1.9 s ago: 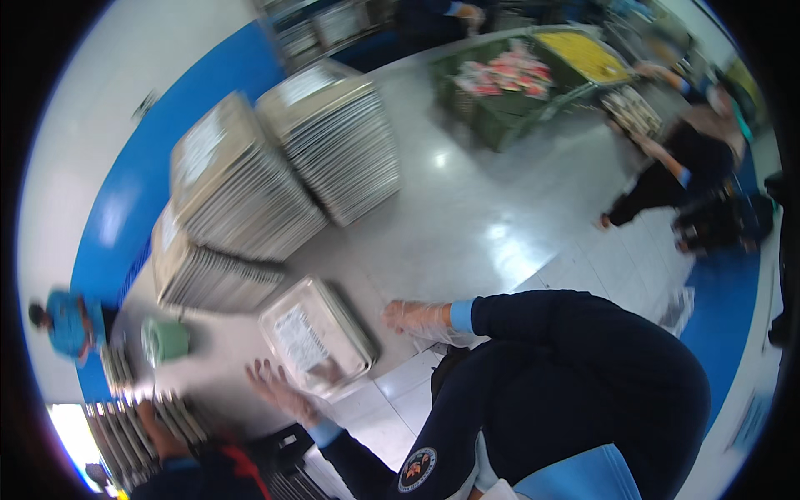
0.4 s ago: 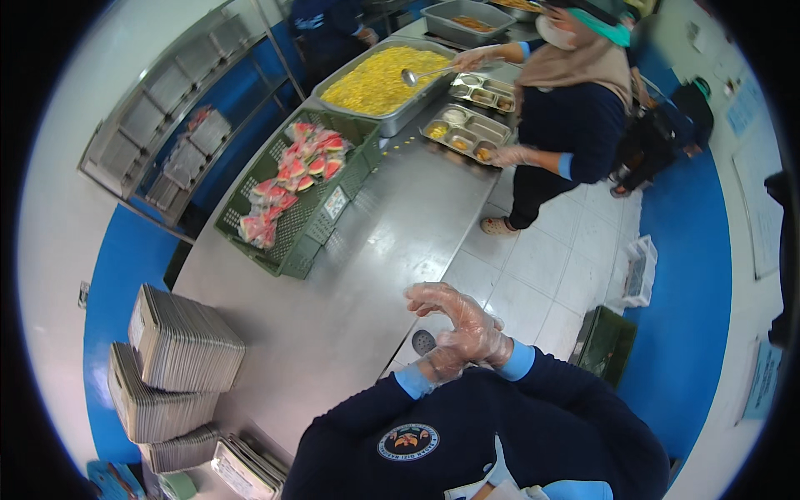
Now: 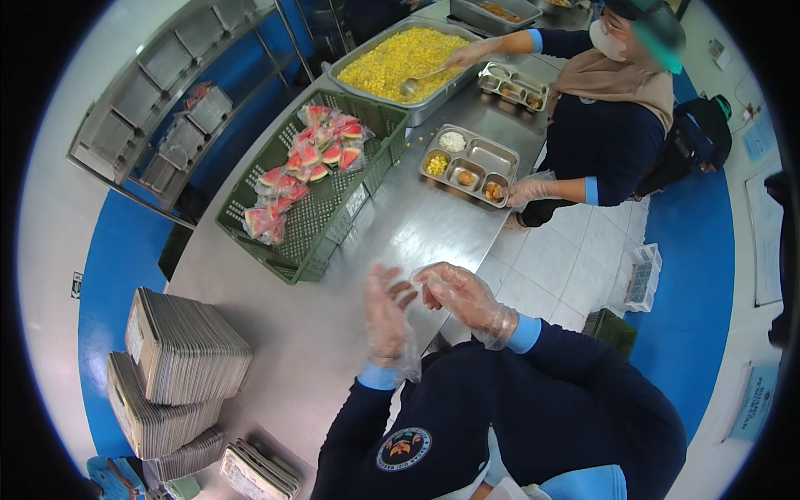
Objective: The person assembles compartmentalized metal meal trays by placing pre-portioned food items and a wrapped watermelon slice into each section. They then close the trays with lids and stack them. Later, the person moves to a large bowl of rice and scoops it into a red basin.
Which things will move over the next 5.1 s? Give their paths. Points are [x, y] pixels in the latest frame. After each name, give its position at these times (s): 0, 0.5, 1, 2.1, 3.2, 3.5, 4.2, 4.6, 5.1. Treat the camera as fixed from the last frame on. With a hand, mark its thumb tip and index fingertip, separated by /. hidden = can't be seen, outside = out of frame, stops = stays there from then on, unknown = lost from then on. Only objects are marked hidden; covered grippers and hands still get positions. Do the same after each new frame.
metal compartment meal tray: [469, 165] [469, 165] [449, 191] [381, 288] stops
wrapped watermelon slice: hidden hidden hidden [326, 120] [422, 247] [410, 262] [423, 313] [435, 315] [423, 326]
left hand: [377, 288]/[384, 265] [319, 246]/[313, 232] [408, 260]/[402, 264] [391, 393]/[378, 398] [386, 288]/[367, 273] [375, 279]/[358, 272] [417, 288]/[396, 287] [425, 296]/[403, 295] [398, 332]/[381, 333]
right hand: [431, 285]/[414, 280] [402, 314]/[411, 317] [469, 173]/[463, 167] [304, 107]/[300, 111] [370, 235]/[359, 234] [404, 271]/[401, 277] [353, 130]/[347, 126] [355, 142]/[348, 146] [367, 144]/[359, 139]

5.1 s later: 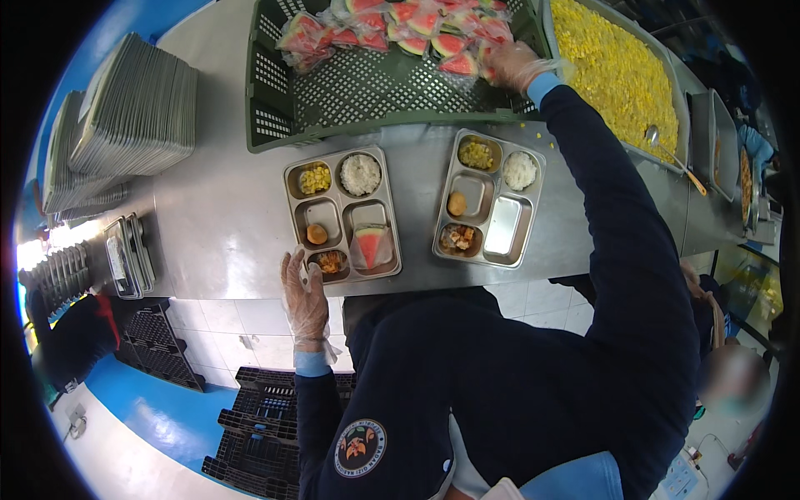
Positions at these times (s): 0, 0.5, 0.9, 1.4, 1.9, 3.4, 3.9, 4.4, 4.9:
metal compartment meal tray: [342, 215] [342, 215] [342, 215] [307, 223] [213, 238] [213, 238] [206, 240] [217, 245] [201, 251]
metal compartment meal tray: [489, 197] [489, 197] [489, 197] [421, 210] [281, 227] stops
wrapped watermelon slice: [489, 61] [538, 207] [485, 217] stops
labeled metal tray lid: [98, 95] [98, 95] [98, 95] [98, 95] [98, 95] [206, 107] [237, 222] [223, 235] [206, 242]
labeled metal tray lid: hidden hidden hidden hidden hidden [175, 132] [222, 231] [215, 235] [208, 239]
left hand: [315, 269]/[303, 252] [291, 245]/[278, 224] [282, 248]/[272, 233] [277, 250]/[275, 234] [134, 211]/[135, 193] [187, 231]/[192, 216] [201, 239]/[203, 227] [197, 264]/[192, 241] [174, 264]/[173, 251]
right hand: [495, 73]/[495, 61] [544, 197]/[540, 199] [530, 218]/[540, 210] [484, 211]/[491, 196] [267, 149]/[284, 130] [221, 112]/[244, 92] [246, 234]/[268, 217] [246, 248]/[262, 224] [225, 250]/[245, 241]

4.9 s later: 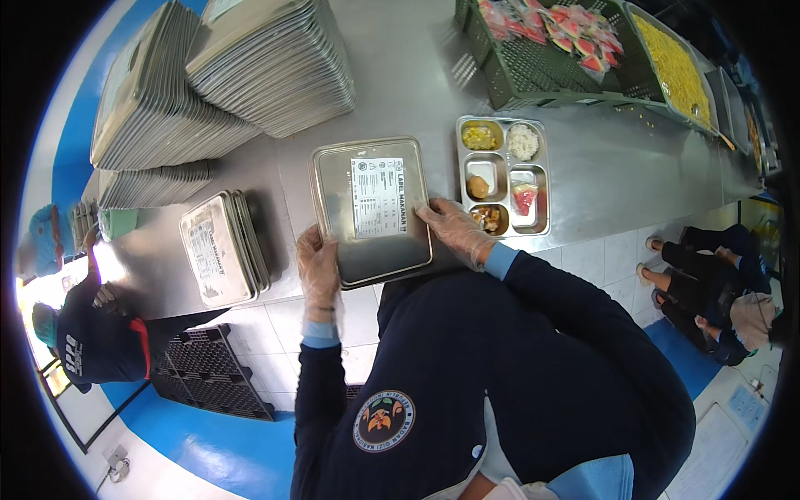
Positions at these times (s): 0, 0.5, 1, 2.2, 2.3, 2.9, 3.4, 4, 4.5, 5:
metal compartment meal tray: [372, 219] [374, 215] [374, 215] [358, 229] [325, 236] [209, 263] hidden hidden hidden hidden
metal compartment meal tray: [502, 176] [483, 174] [494, 195] [368, 214] [336, 221] [211, 253] [215, 238] hidden hidden hidden
labeled metal tray lid: [372, 210] [538, 177] [495, 189] [353, 216] [316, 224] [192, 262] [186, 252] [186, 252] [186, 252] hidden
labeled metal tray lid: [380, 205] [367, 211] [367, 211] [368, 219] [336, 226] [214, 254] hidden hidden hidden hidden
left hand: [334, 237]/[324, 224] [468, 195]/[454, 175] [461, 217]/[443, 196] [312, 238]/[298, 203] [276, 253]/[267, 215] [171, 278]/[167, 254] [197, 294]/[198, 281] [351, 274]/[350, 265] [503, 340]/[504, 344] [485, 349]/[506, 334]
right hand: [421, 209]/[428, 205] [584, 175]/[564, 176] [535, 185]/[534, 174] [423, 199]/[445, 185] [392, 206]/[413, 187] [218, 243]/[250, 209] [276, 222]/[287, 218] [493, 312]/[498, 312] [516, 393]/[539, 360] [503, 384]/[518, 331]

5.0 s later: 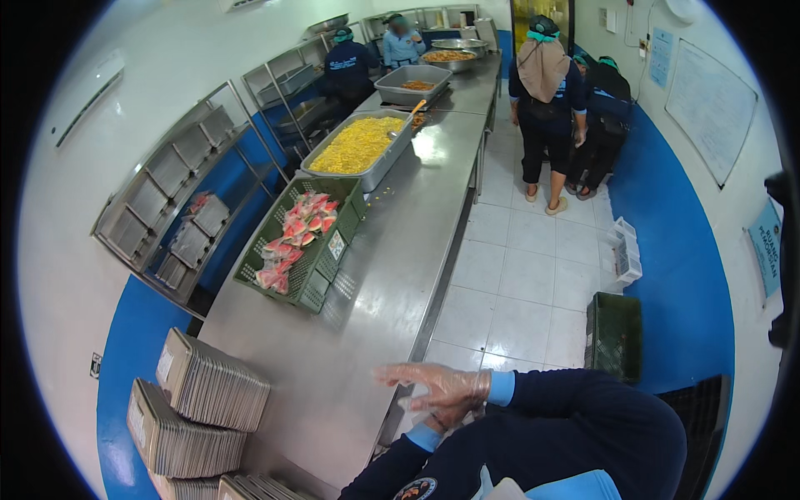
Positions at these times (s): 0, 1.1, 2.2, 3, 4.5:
left hand: [478, 407]/[480, 383] [447, 176]/[456, 179] [481, 179]/[472, 175] [472, 153]/[450, 154] [508, 292]/[509, 297]
right hand: [405, 406]/[379, 377] [493, 234]/[489, 244] [544, 196]/[548, 203] [525, 178]/[529, 182] [482, 212]/[482, 214]

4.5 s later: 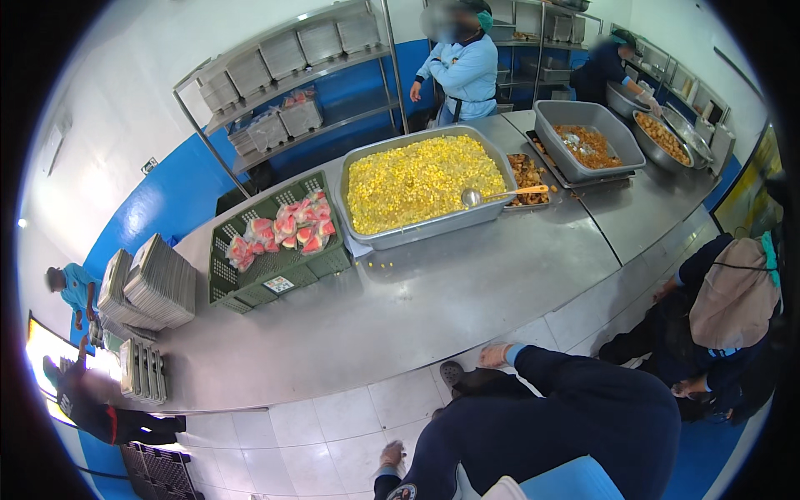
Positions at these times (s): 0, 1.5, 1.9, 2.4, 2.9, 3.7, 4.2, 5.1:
left hand: [401, 445]/[401, 446] [359, 417]/[361, 423] [370, 390]/[369, 392] [416, 382]/[411, 386] [502, 364]/[501, 359] [681, 258]/[683, 250] [711, 255]/[713, 245] [699, 295]/[701, 301]
right hand: [481, 366]/[484, 364] [461, 386]/[467, 389] [497, 393]/[501, 398] [545, 411]/[546, 413] [563, 451]/[559, 457] [605, 384]/[599, 388] [614, 389]/[607, 394] [623, 387]/[617, 389]

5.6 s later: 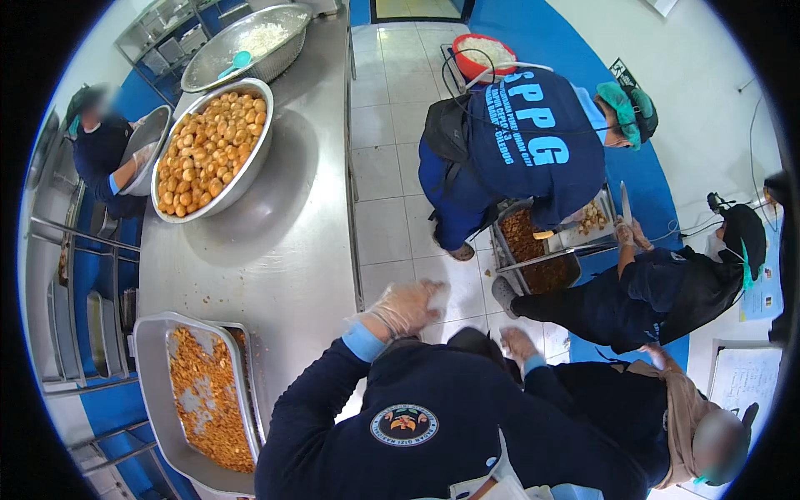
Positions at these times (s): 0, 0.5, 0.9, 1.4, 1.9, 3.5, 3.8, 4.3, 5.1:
light teal plastic rice scoop: [226, 72] [226, 72] [226, 72] [226, 72] [226, 72] [232, 95] [219, 88] [235, 84] outside
teal plastic rice scoop: [240, 59] [240, 59] [240, 59] [240, 59] [240, 59] [240, 59] [240, 59] [248, 55] outside
left hand: [439, 314]/[440, 285] [361, 290]/[344, 276] [350, 254]/[331, 254] [293, 190]/[276, 193] [321, 97]/[310, 101] [243, 89]/[242, 100] [220, 95]/[216, 98] [231, 91]/[226, 91] outside
right hand: [501, 342]/[503, 345] [422, 234]/[424, 237] [393, 212]/[397, 211] [378, 148]/[385, 149] [379, 104]/[388, 108] [417, 44]/[421, 48] [406, 34]/[413, 40] [400, 30]/[403, 35] [386, 27]/[390, 33]

